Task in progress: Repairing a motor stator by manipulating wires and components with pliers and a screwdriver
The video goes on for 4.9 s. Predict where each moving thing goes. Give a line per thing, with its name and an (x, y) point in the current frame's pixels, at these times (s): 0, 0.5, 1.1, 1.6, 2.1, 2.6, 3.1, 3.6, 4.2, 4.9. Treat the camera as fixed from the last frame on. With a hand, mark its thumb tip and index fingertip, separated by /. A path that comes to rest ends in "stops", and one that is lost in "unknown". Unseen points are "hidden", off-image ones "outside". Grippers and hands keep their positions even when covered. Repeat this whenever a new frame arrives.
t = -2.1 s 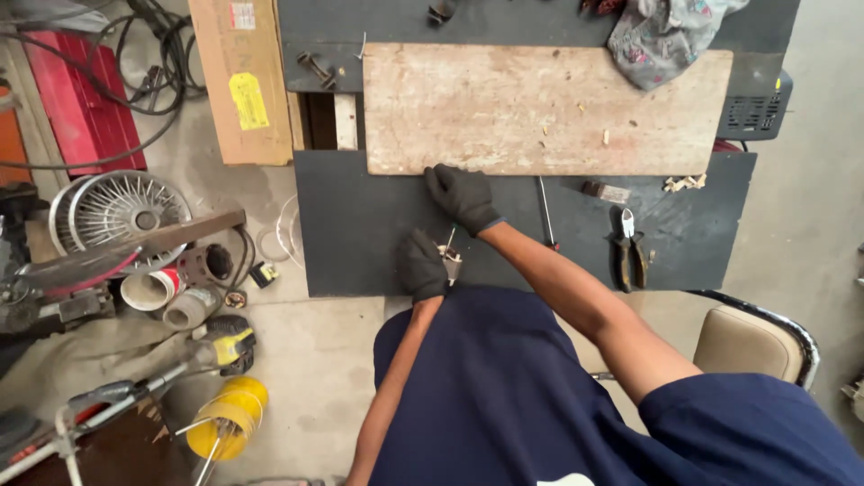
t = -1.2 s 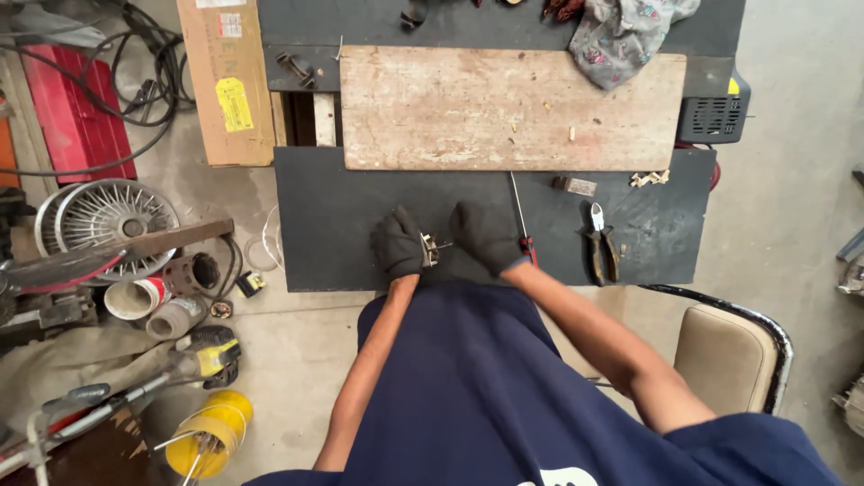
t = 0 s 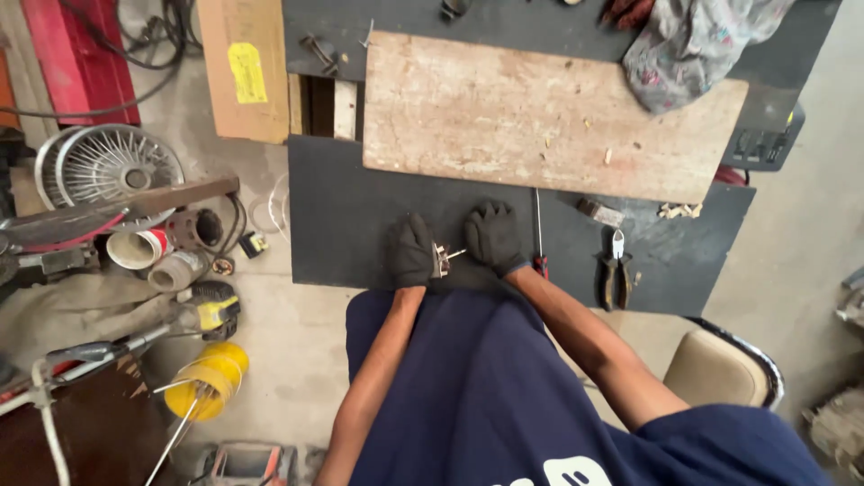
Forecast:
green-handled screwdriver: (460, 252) (454, 254) (454, 251) (461, 275) (451, 260) (450, 259) hidden hidden (449, 255) (467, 263)
left hand: (413, 216)/(419, 238) (417, 218)/(417, 234) (418, 218)/(417, 237) (418, 219)/(419, 238) (418, 220)/(417, 238) (423, 220)/(421, 236) (433, 217)/(424, 236) (434, 214)/(427, 234) (431, 216)/(423, 233) (425, 211)/(421, 226)
right hand: (466, 229)/(471, 221) (455, 226)/(469, 237) (448, 218)/(461, 220) (455, 280)/(462, 269) (451, 228)/(462, 227) (448, 232)/(456, 233) (438, 230)/(444, 225) (436, 227)/(435, 215) (453, 243)/(462, 236) (469, 267)/(466, 250)

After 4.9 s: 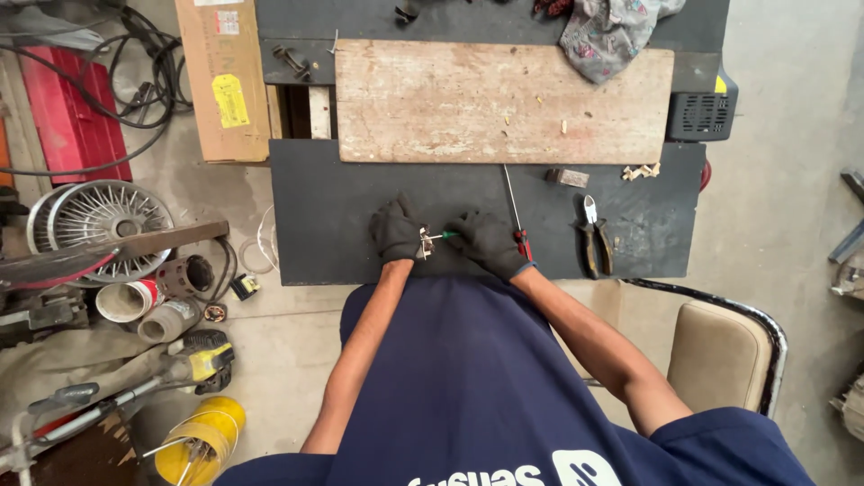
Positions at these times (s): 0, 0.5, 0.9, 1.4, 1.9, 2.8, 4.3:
green-handled screwdriver: (447, 235) (474, 233) (440, 236) (431, 241) (428, 237) hidden (483, 215)
left hand: (401, 195)/(400, 212) (403, 194)/(401, 211) (403, 193)/(401, 212) (403, 193)/(402, 212) (403, 193)/(403, 212) (416, 210)/(407, 219) (413, 201)/(430, 226)
right hand: (450, 239)/(444, 223) (473, 243)/(476, 228) (449, 249)/(449, 237) (449, 254)/(440, 242) (450, 252)/(441, 239) (423, 251)/(428, 247) (555, 240)/(563, 232)

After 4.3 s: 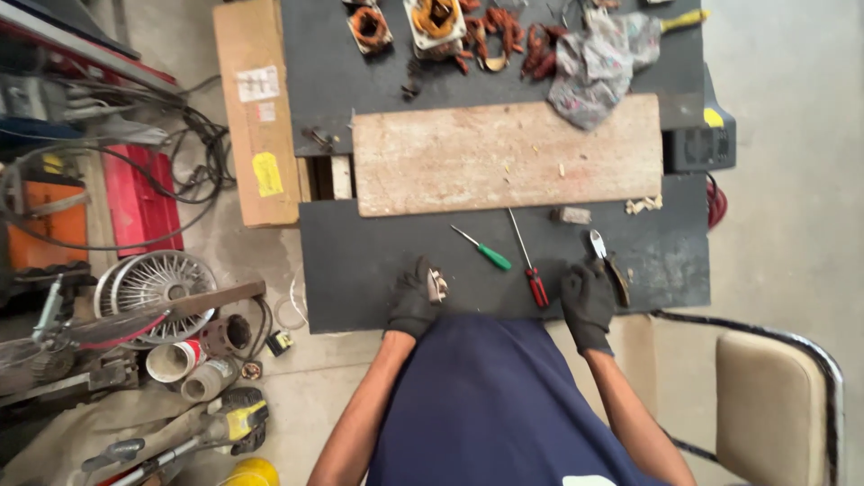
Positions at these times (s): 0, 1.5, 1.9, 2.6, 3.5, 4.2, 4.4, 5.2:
small motor stator with copper windings: (435, 285) (444, 290) (462, 285) (456, 281) (477, 316) (469, 317) (474, 316) (484, 307)
cutting pliers with black and yellow handles: (603, 263) (608, 256) (601, 236) (560, 266) (559, 295) (552, 291) (554, 292) (551, 283)
left hand: (423, 247)/(441, 269) (408, 317)/(468, 262) (484, 318)/(454, 258) (470, 277)/(438, 225) (496, 327)/(483, 260) (492, 318)/(476, 262) (486, 322)/(481, 263) (512, 356)/(483, 261)
right hand: (567, 276)/(574, 269) (596, 272)/(617, 258) (598, 261)/(591, 234) (556, 319)/(551, 292) (594, 310)/(560, 295) (610, 299)/(558, 236) (585, 298)/(568, 274) (547, 289)/(551, 255)

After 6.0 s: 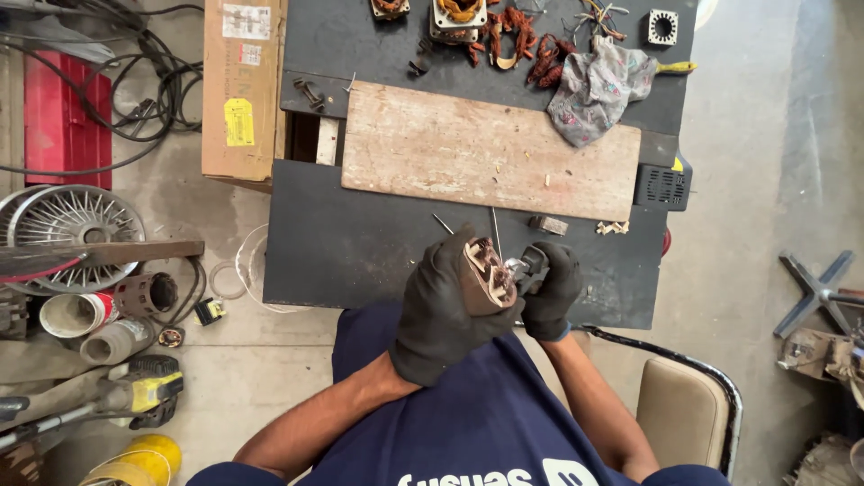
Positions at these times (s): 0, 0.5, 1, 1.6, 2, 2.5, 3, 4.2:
small motor stator with copper windings: (487, 277) (455, 257) (416, 258) (413, 273) (411, 271) (407, 271) (399, 272) hidden
cutting pliers with black and yellow handles: (528, 271) (515, 256) (539, 261) (536, 262) stops
left hand: (519, 306)/(470, 225) (455, 226)/(454, 236) (417, 270)/(423, 226) (411, 279)/(417, 243) (392, 269)/(382, 264) (411, 269)/(398, 268) (395, 265)/(400, 270) (422, 236)/(415, 250)
right hand: (514, 289)/(537, 246) (528, 281)/(526, 265) (535, 293)/(546, 287) (531, 285)/(545, 278) (534, 267)/(544, 266) (435, 266)/(444, 253) (396, 295)/(394, 247) (407, 282)/(417, 260)

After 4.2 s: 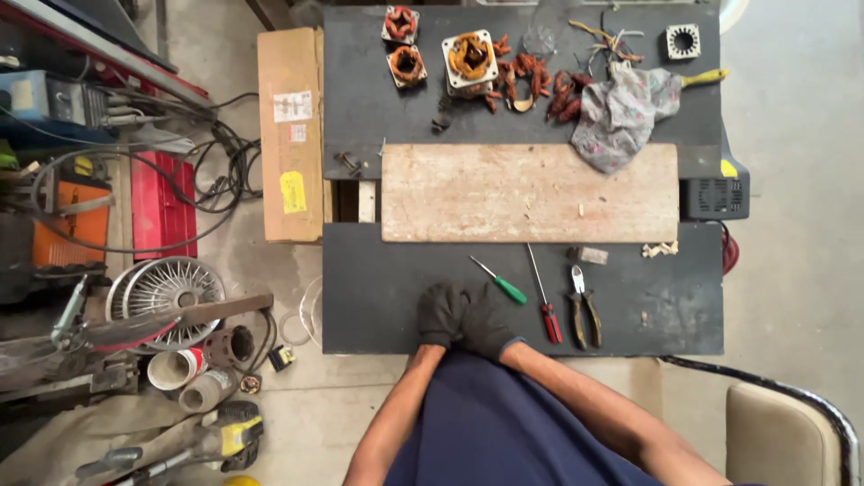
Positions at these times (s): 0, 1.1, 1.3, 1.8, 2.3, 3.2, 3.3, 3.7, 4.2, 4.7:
small motor stator with copper windings: hidden hidden (452, 332) (467, 322) (464, 336) stops
left hand: (459, 287)/(455, 299) (461, 298)/(455, 286) (461, 290)/(450, 296) (477, 311)/(474, 299) (467, 317)/(465, 312) (459, 314)/(448, 315) (456, 320)/(451, 323) (480, 322)/(471, 321) (463, 313)/(460, 310) (450, 294)/(447, 305)
right hand: (451, 331)/(458, 309) (448, 327)/(444, 300) (447, 341)/(461, 309) (495, 318)/(503, 318) (453, 346)/(463, 321) (457, 349)/(465, 326) (452, 347)/(460, 322) (463, 322)/(465, 319) (469, 320)/(475, 325) (463, 322)/(468, 318)

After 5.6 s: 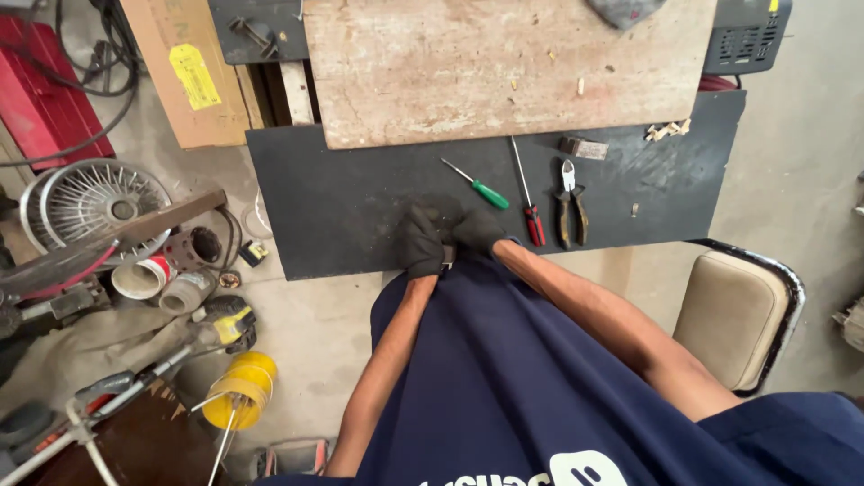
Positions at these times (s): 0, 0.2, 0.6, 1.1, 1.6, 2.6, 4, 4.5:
small motor stator with copper windings: (447, 254) (446, 256) (440, 256) (433, 241) stops
long red-handled screwdriver: (528, 197) (528, 197) (525, 193) (514, 203) (513, 255) (451, 272) (447, 266) (465, 269)
left hand: (418, 205)/(429, 220) (420, 209)/(433, 220) (433, 239)/(423, 236) (444, 242)/(410, 221) (405, 203)/(403, 210) (405, 200)/(405, 216) (409, 206)/(401, 199) (398, 201)/(412, 215)
right hand: (433, 236)/(446, 224) (426, 240)/(437, 230) (513, 190)/(522, 175) (515, 229)/(530, 212) (520, 292)/(521, 263) (460, 303)/(461, 281) (447, 291)/(454, 277) (475, 292)/(476, 279)

